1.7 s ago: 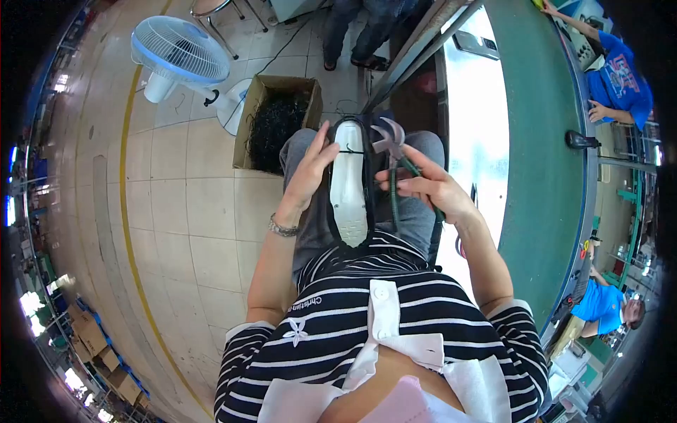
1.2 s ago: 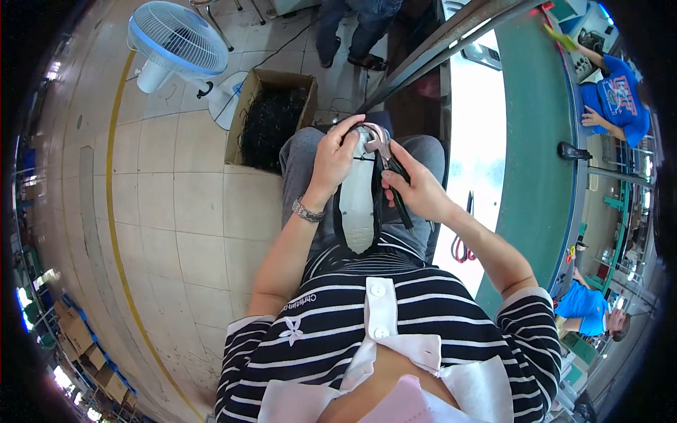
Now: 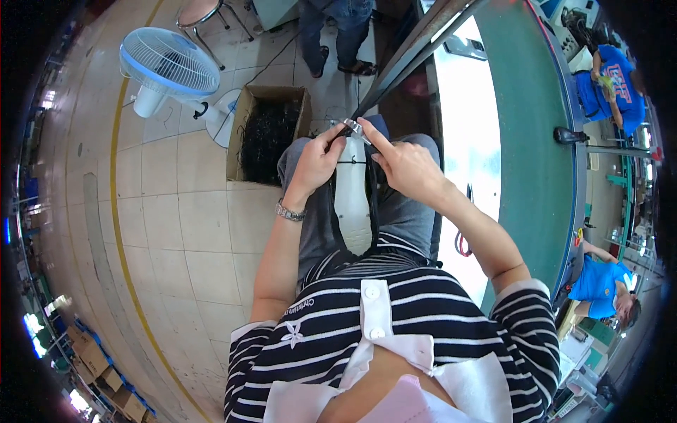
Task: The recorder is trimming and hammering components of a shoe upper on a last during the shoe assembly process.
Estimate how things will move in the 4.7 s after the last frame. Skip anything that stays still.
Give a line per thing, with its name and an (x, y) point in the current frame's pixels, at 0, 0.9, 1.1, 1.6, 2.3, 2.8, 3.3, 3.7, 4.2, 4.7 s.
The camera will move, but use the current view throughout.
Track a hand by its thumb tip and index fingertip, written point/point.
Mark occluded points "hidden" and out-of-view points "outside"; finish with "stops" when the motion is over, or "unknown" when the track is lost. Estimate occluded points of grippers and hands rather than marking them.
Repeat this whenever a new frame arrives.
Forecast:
black ankle boot on a last: (352, 192) (348, 195) (346, 192) (349, 190) (336, 191) (354, 191) (362, 192) (357, 191) (357, 191) (388, 142)
green-handled lasting pliers: (366, 139) (368, 139) (371, 126) (451, 131) (468, 158) (468, 158) (468, 158) (468, 158) (469, 155) (471, 181)
red-handled scissors: (464, 231) (464, 231) (464, 231) (464, 231) (460, 229) (403, 232) (412, 222) (474, 224) stops
left hand: (343, 139)/(344, 124) (338, 141)/(346, 122) (326, 139)/(338, 124) (333, 176)/(324, 152) (329, 189)/(329, 178) (341, 190)/(325, 174) (356, 172)/(340, 143) (326, 167)/(324, 161) (280, 141)/(254, 119) (395, 134)/(396, 118)
right hand: (380, 156)/(363, 119) (374, 151)/(375, 105) (380, 149)/(377, 102) (440, 144)/(460, 118) (456, 243)/(470, 236) (425, 252)/(385, 250) (400, 232)/(403, 243) (468, 235)/(478, 233) (453, 148)/(467, 155) (465, 167)/(457, 165)

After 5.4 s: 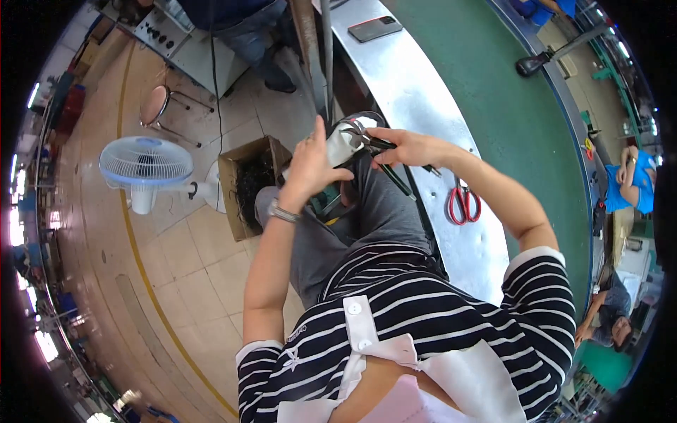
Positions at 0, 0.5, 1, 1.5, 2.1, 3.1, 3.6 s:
black ankle boot on a last: (338, 148) (339, 158) (333, 159) (332, 157) (328, 158) (334, 154) (331, 151)
green-handled lasting pliers: (379, 148) (370, 155) (363, 137) (365, 128) (361, 135) (343, 140) (320, 149)
left hand: (347, 170)/(317, 117) (349, 174)/(336, 135) (345, 174)/(334, 142) (348, 169)/(339, 139) (346, 166)/(336, 139) (332, 176)/(316, 144) (330, 171)/(318, 147)
right hand: (377, 157)/(363, 129) (377, 172)/(368, 139) (371, 152)/(360, 122) (374, 142)/(368, 113) (369, 141)/(361, 109) (365, 145)/(345, 111) (348, 156)/(328, 124)

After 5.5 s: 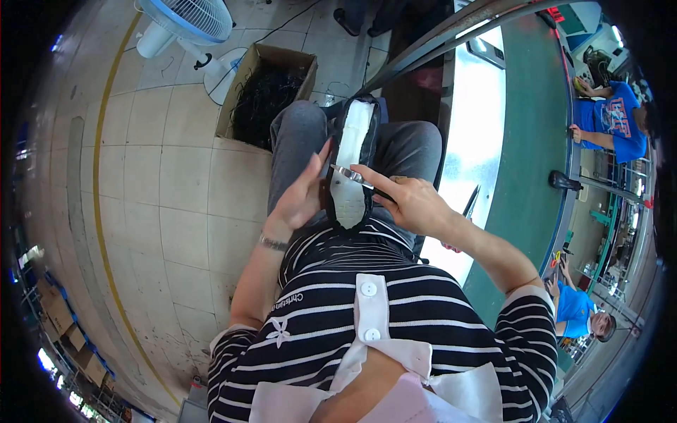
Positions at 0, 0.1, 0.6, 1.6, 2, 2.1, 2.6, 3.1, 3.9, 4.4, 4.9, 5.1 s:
green-handled lasting pliers: (368, 184) (368, 185) (359, 123) (350, 157) (368, 190) (372, 187) (342, 186) (341, 184) (338, 204) (342, 201) (368, 132) (423, 163)
left hand: (331, 166)/(338, 150) (333, 144)/(343, 135) (350, 149)/(343, 123) (353, 175)/(341, 132) (311, 160)/(340, 146) (315, 164)/(349, 159) (347, 178)/(338, 152) (351, 206)/(350, 170) (357, 215)/(353, 193) (356, 222)/(357, 205) (358, 153)/(343, 124) (367, 167)/(350, 129)
right hand: (379, 200)/(358, 164) (378, 202)/(361, 166) (375, 134)/(352, 100) (372, 171)/(348, 133) (403, 190)/(355, 178) (399, 190)/(344, 189) (381, 190)/(336, 166) (370, 189)/(336, 162) (371, 207)/(326, 192) (368, 214)/(336, 189) (379, 148)/(365, 111) (412, 173)/(423, 141)

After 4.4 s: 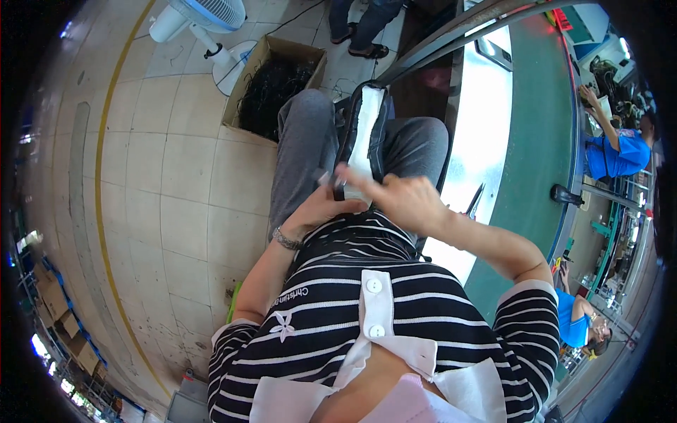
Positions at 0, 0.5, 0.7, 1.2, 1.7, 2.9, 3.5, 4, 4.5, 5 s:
black ankle boot on a last: (364, 145) (361, 152) (361, 150) (338, 112) (322, 119) (367, 185) (382, 172) (374, 171) (373, 175) (371, 193)
green-handled lasting pliers: (349, 183) (378, 115) (430, 152) (466, 167) (464, 168) (464, 168) (464, 168) (466, 160) (427, 200) (409, 228)
left hand: (361, 209)/(363, 193) (367, 139)/(352, 113) (375, 154)/(358, 118) (345, 165)/(309, 70) (330, 170)/(297, 80) (384, 190)/(357, 152) (383, 170)/(382, 133) (389, 142)/(380, 143) (387, 144)/(378, 146) (389, 168)/(378, 159)
right hand: (374, 200)/(343, 171) (388, 135)/(375, 97) (419, 163)/(431, 132) (460, 179)/(474, 167) (417, 143)/(422, 118) (398, 200)/(402, 198) (385, 199)/(405, 170) (453, 160)/(471, 154) (420, 202)/(411, 195) (393, 215)/(407, 243)

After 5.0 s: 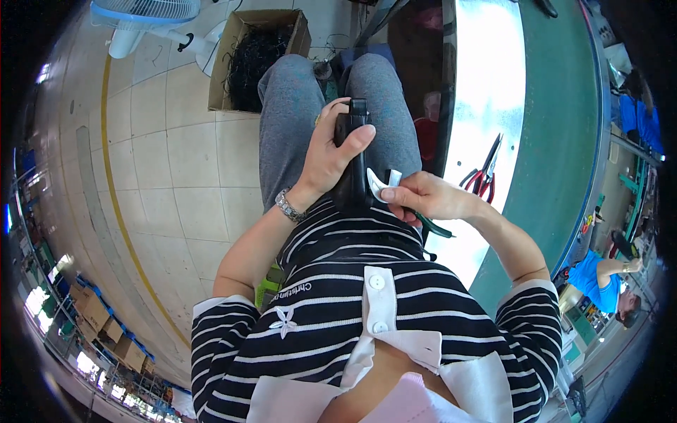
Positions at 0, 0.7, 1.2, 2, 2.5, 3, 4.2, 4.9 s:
black ankle boot on a last: (353, 164) (347, 155) (342, 149) (348, 152) (343, 144) (347, 148) (355, 144) (370, 165)
green-handled lasting pliers: (404, 203) (397, 200) (405, 191) (401, 195) (403, 183) (400, 183) (442, 177) (463, 165)
left hand: (368, 131)/(359, 120) (368, 125)/(356, 113) (343, 108)/(345, 103) (354, 112)/(352, 108) (340, 92)/(343, 110) (337, 102)/(344, 111) (349, 99)/(350, 93) (334, 76)/(377, 117)
right hand: (382, 189)/(406, 219) (369, 191)/(401, 227) (377, 169)/(399, 209) (368, 180)/(408, 218) (378, 159)/(400, 201) (367, 161)/(402, 199) (424, 166)/(438, 188) (457, 127)/(459, 112)

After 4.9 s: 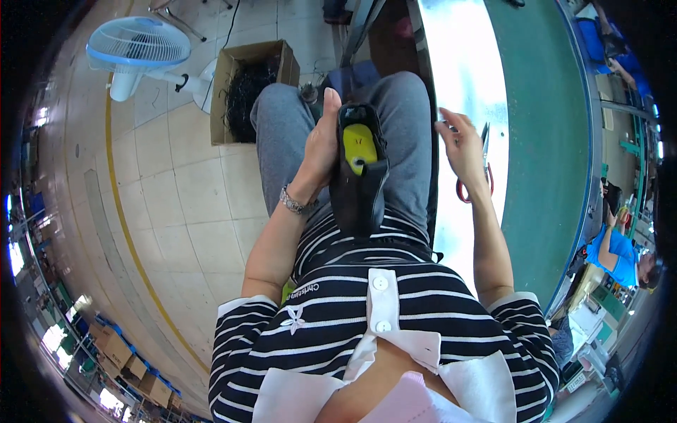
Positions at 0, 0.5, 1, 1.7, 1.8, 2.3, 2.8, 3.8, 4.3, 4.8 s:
black ankle boot on a last: (359, 169) (377, 158) (395, 116) (409, 135) (413, 136) (553, 140) (547, 189) (540, 185) stops
green-handled lasting pliers: (455, 161) (468, 153) stops
black ankle boot on a last: hidden outside outside outside outside outside outside outside (543, 20) (586, 107)
left hand: (317, 97)/(363, 128) (392, 128)/(413, 143) (370, 106)/(381, 110) (399, 110)/(393, 118) (409, 109)/(398, 116) (355, 124)/(346, 104) (284, 122)/(263, 103) (291, 122)/(267, 104) (300, 72)/(276, 49) (523, 163)/(532, 65)
right hand: (440, 124)/(440, 110) (381, 82)/(376, 66) (422, 83)/(427, 32) (427, 83)/(437, 56) (438, 79)/(445, 61) (585, 163)/(593, 178) (524, 188)/(533, 190) outside (570, 14)/(566, 18) (605, 44)/(586, 34)

